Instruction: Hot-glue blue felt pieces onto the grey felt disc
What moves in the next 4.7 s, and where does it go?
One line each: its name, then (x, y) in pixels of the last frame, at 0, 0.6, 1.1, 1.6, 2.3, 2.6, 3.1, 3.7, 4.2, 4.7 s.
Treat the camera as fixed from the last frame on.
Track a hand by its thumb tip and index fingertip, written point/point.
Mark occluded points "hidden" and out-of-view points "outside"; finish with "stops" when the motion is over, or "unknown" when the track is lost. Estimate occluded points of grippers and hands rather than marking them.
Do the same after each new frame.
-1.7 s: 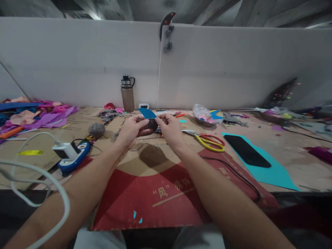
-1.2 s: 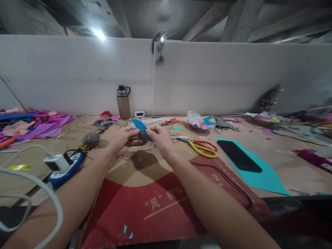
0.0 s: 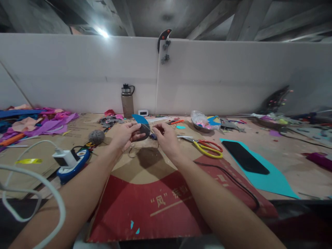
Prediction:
grey felt disc with blue felt piece: (143, 127) (146, 126) (132, 120) (138, 121) (137, 122) (137, 121) stops
blue hot glue gun: (154, 136) (154, 136) (163, 138) (169, 118) (162, 119) (159, 119) (159, 119) (159, 119) (161, 118) (163, 117)
grey yarn strand: (150, 129) (153, 132) (142, 133) (148, 135) (146, 135) stops
left hand: (142, 125)/(142, 126) (146, 127)/(145, 128) (132, 118)/(131, 119) (138, 123)/(136, 121) (137, 121)/(135, 120) (137, 122)/(135, 121) (136, 121)/(134, 120) stops
right hand: (154, 128)/(152, 130) (156, 128)/(154, 131) (163, 139)/(167, 141) (168, 129)/(167, 125) (159, 128)/(159, 123) (157, 130)/(156, 119) (158, 129)/(158, 118) (157, 129)/(158, 116) (159, 128)/(160, 115) (161, 127)/(160, 116)

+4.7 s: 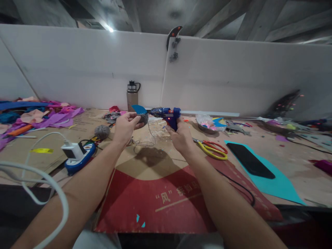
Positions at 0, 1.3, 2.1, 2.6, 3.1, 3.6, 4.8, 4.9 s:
grey felt disc with blue felt piece: (141, 116) (141, 117) (147, 119) (148, 121) (150, 120) (152, 123) (155, 125) (155, 125)
blue hot glue gun: (170, 115) (169, 115) hidden hidden (179, 136) hidden hidden hidden
grey yarn strand: (150, 131) (150, 131) (152, 133) (154, 135) (153, 134) (159, 125) (155, 145) (155, 145)
left hand: (141, 116)/(140, 115) (142, 116)/(139, 115) (147, 119)/(144, 119) (148, 121)/(146, 119) (150, 121)/(149, 120) (153, 123)/(152, 122) stops
right hand: (167, 125)/(167, 113) (167, 125)/(167, 114) (159, 127)/(163, 122) (163, 122)/(163, 124) (155, 127)/(158, 124) (162, 121)/(161, 122) (163, 124)/(162, 126) (162, 124)/(162, 126)

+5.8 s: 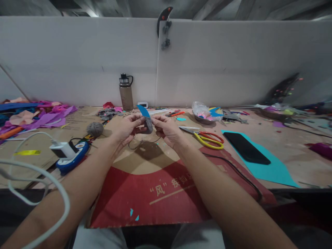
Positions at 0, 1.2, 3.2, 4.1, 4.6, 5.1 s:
grey felt disc with blue felt piece: (146, 120) (150, 119) (127, 109) (133, 112) stops
blue hot glue gun: hidden hidden (168, 117) (152, 112) stops
grey yarn strand: (145, 141) (147, 141) (126, 139) stops
left hand: (146, 118)/(146, 119) (147, 118)/(150, 116) (122, 109)/(121, 110) (130, 110)/(129, 113) stops
right hand: (151, 119)/(153, 121) (150, 118)/(152, 120) (168, 126)/(168, 124) (154, 123)/(153, 114) stops

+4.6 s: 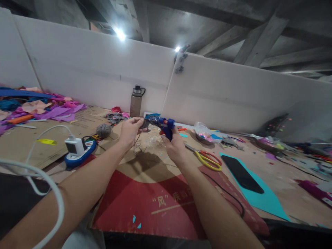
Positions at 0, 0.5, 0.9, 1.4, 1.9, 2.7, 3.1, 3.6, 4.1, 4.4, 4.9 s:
grey felt disc with blue felt piece: (148, 122) (147, 121) (146, 120) (145, 120) (146, 119) (151, 120) (154, 123) (154, 124) (156, 124) (157, 126) (160, 128)
blue hot glue gun: (165, 125) (166, 125) (167, 124) (169, 123) (170, 130) (177, 145) (177, 145) hidden hidden hidden hidden
grey yarn strand: (136, 145) (136, 144) (136, 145) (135, 145) (137, 146) (142, 146) (144, 147) (145, 146) (146, 147) (147, 147) (145, 149)
left hand: (146, 119)/(144, 121) (145, 118)/(144, 120) (144, 117)/(142, 119) (142, 116)/(142, 118) (143, 117)/(142, 118) (148, 119)/(148, 119) (151, 120)/(149, 121) (151, 122)/(148, 122) (152, 123)/(151, 123) (153, 124)/(152, 123) (156, 128)/(153, 122)
right hand: (163, 135)/(163, 129) (164, 135)/(164, 128) (165, 135)/(166, 126) (167, 134)/(167, 126) (166, 136)/(168, 134) (152, 126)/(152, 125) (156, 127)/(155, 129) (162, 124)/(161, 126) (163, 124)/(161, 124) (164, 125)/(163, 126) (166, 126)/(167, 126)

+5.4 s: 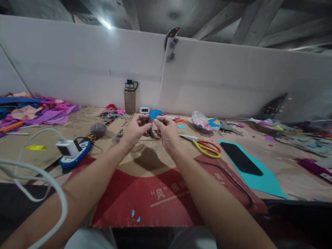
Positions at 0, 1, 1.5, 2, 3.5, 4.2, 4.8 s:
grey felt disc with blue felt piece: (153, 123) (150, 120) (129, 112) (109, 105) (130, 116) (137, 118) (139, 118)
blue hot glue gun: hidden hidden hidden hidden (169, 122) (165, 116) (160, 117)
grey yarn strand: (139, 145) (145, 140) (145, 127) (145, 114) (137, 166) stops
left hand: (153, 124)/(150, 119) (151, 121)/(150, 120) (129, 110)/(125, 111) (107, 103)/(104, 105) (128, 113)/(126, 113) (134, 115)/(132, 117) (138, 115)/(135, 118)
right hand: (155, 119)/(155, 120) (154, 120)/(150, 120) (149, 129)/(148, 131) (166, 118)/(161, 118) (168, 130)/(167, 126) (161, 123)/(160, 119) (157, 126)/(156, 122)

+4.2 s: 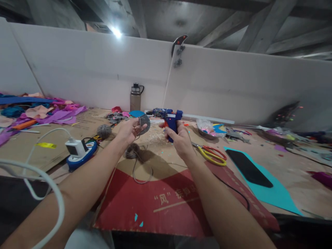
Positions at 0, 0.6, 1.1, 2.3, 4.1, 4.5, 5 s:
grey felt disc with blue felt piece: (142, 121) (144, 121) (145, 120) (144, 120) (144, 120) (144, 121) (150, 122)
blue hot glue gun: (171, 120) (166, 120) (165, 121) (169, 119) (173, 125) (172, 136) (178, 140)
left hand: (139, 118)/(137, 120) (144, 118)/(140, 120) (144, 118)/(142, 119) (143, 117)/(141, 118) (142, 118)/(139, 118) (143, 119)/(141, 119) (148, 123)/(148, 120)
right hand: (166, 127)/(166, 123) (163, 130)/(161, 125) (162, 130)/(161, 127) (166, 128)/(165, 126) (170, 129)/(170, 130) (169, 136)/(172, 139) (151, 126)/(156, 124)

